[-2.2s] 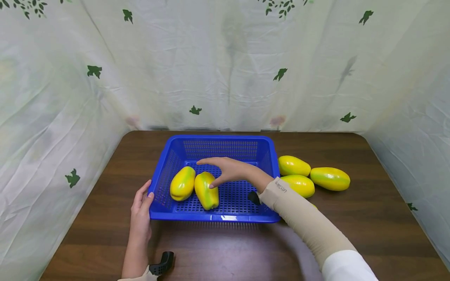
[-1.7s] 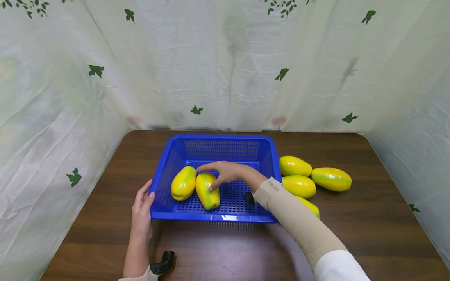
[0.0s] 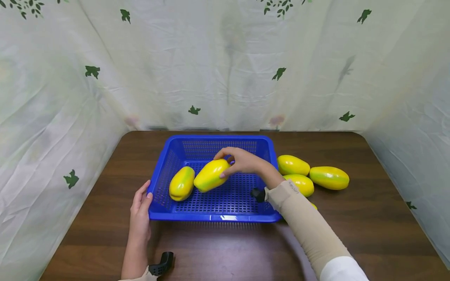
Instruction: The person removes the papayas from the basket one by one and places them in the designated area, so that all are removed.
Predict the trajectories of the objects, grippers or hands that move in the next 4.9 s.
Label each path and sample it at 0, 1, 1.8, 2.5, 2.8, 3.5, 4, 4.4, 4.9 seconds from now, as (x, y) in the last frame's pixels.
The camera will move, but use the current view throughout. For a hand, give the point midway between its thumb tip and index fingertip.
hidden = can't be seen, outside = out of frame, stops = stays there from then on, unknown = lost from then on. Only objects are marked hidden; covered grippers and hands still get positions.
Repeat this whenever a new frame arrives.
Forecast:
yellow-green papaya: (212, 175) (240, 153) (279, 157) (317, 173) (327, 179) (339, 191) (333, 193) stops
right hand: (211, 169) (244, 150) (285, 156) (322, 174) (333, 181) (345, 191) (337, 191) (338, 190) (340, 183)

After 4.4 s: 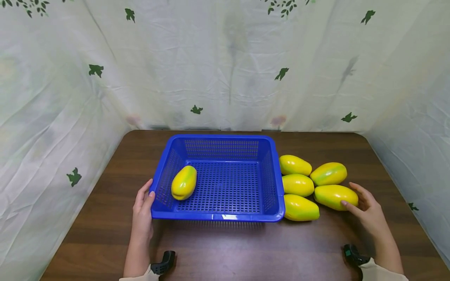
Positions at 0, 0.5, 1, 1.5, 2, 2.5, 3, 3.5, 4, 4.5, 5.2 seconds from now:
right hand: (340, 192) (342, 185) (328, 166) (290, 151) (246, 149) (210, 157) (189, 165) (177, 173) (177, 178) (175, 185) (180, 176)

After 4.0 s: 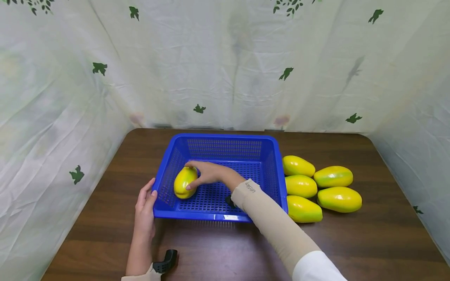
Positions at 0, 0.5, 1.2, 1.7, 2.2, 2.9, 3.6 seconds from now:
yellow-green papaya: (186, 182) (189, 183) (191, 178) (193, 172) (211, 163) (270, 166) (330, 196)
right hand: (179, 177) (178, 184) (182, 175) (189, 170) (209, 162) (269, 167) (326, 196)

